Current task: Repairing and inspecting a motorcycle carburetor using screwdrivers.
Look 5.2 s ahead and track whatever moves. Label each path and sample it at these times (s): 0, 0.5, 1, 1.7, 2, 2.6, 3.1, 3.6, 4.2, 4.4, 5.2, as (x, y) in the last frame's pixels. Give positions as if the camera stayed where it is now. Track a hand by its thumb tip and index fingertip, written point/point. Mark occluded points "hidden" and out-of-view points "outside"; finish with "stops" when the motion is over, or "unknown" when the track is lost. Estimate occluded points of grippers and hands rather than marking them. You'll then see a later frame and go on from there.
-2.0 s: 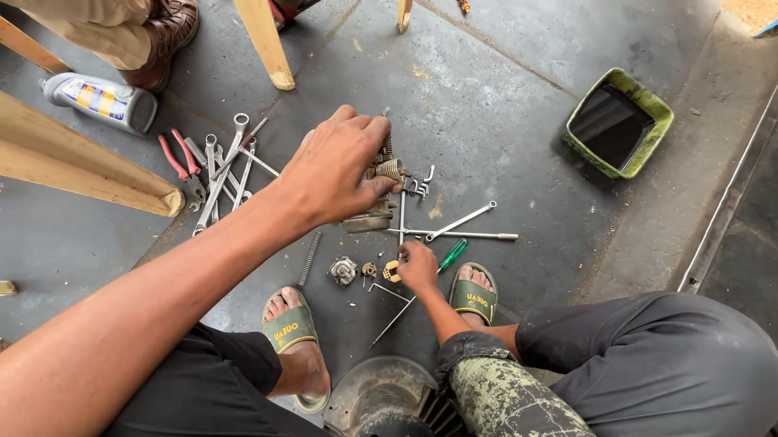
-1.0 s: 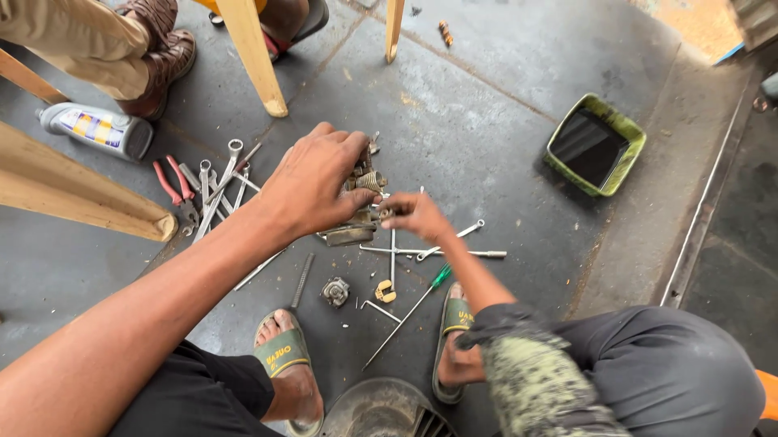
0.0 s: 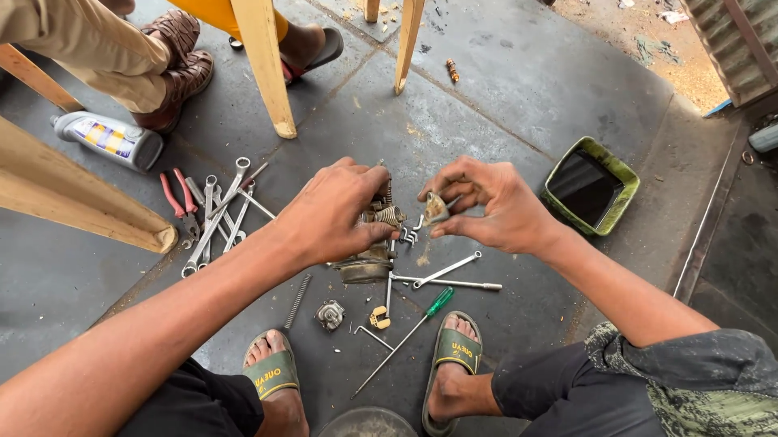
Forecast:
metal carburetor body: (371, 245) (377, 254) (380, 266) (377, 277) (389, 271) (384, 257) (384, 257) (379, 269) (378, 274) (378, 271) (384, 264)
small metal throttle pulley: (434, 209) (422, 225) (423, 228) (418, 231) (431, 225) (422, 218) (430, 218) (425, 229) (420, 251) (419, 245) (430, 228)
left hand: (395, 238)/(379, 196) (402, 245)/(387, 204) (411, 253)/(387, 216) (413, 266)/(387, 234) (423, 255)/(400, 212) (412, 241)/(394, 217) (416, 240)/(397, 217) (408, 242)/(400, 225) (406, 264)/(407, 231) (408, 259)/(407, 227) (418, 235)/(401, 224)
right hand: (436, 232)/(434, 200) (430, 229)/(420, 208) (431, 236)/(427, 229) (427, 241)/(432, 237) (437, 223)/(431, 219) (442, 247)/(440, 221) (440, 236)/(429, 217) (436, 239)/(439, 230) (433, 266)/(429, 240) (429, 257)/(421, 239) (439, 238)/(424, 218)

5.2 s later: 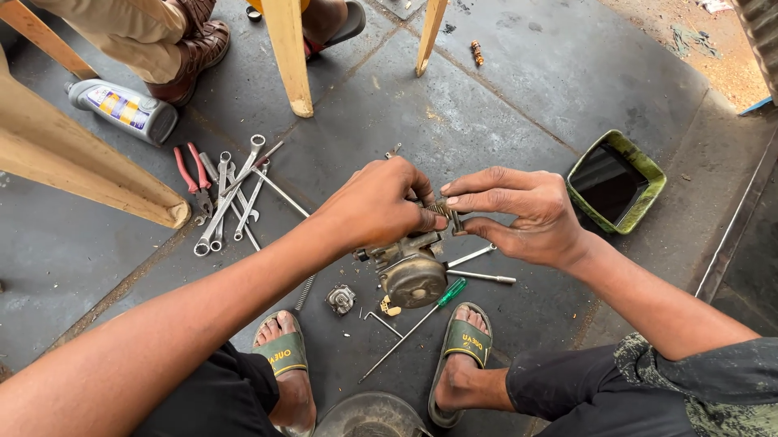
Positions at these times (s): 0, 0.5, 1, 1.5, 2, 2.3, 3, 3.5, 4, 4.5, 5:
metal carburetor body: (405, 254) (410, 252) (410, 251) (414, 246) (416, 245) (414, 241) (415, 240) (416, 249) (415, 257) (419, 259) (411, 268)
small metal throttle pulley: (456, 218) (457, 212) (458, 214) (463, 202) (461, 200) (461, 199) (460, 195) (485, 207) (492, 221) (495, 219) (488, 230)
left hand: (443, 226)/(424, 213) (441, 224)/(427, 215) (444, 222)/(427, 208) (446, 218)/(428, 204) (445, 219)/(430, 201) (450, 217)/(429, 199) (448, 209)/(429, 193) (451, 220)/(437, 205) (449, 240)/(441, 211) (444, 241)/(442, 211) (451, 256)/(441, 233)
right hand: (464, 230)/(452, 208) (466, 226)/(452, 198) (468, 222)/(455, 202) (475, 218)/(461, 202) (467, 223)/(462, 181) (469, 219)/(464, 178) (466, 216)/(460, 181) (451, 229)/(445, 194) (455, 237)/(453, 211) (449, 247)/(463, 218) (444, 251)/(462, 231)

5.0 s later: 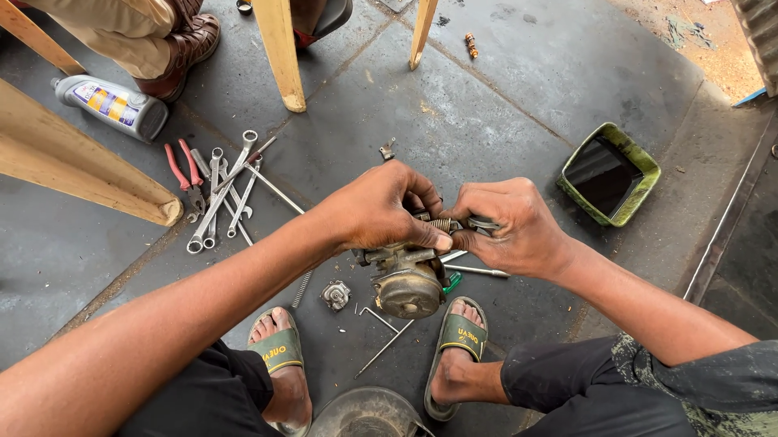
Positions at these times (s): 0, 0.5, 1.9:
metal carburetor body: (405, 263) (399, 258) (395, 249)
small metal throttle pulley: (481, 225) (471, 218) (442, 210)
left hand: (445, 251)/(435, 228) (438, 246)/(433, 223) (432, 228)/(421, 209)
right hand: (438, 246)/(455, 226) (440, 244)/(446, 213) (458, 230)/(440, 192)

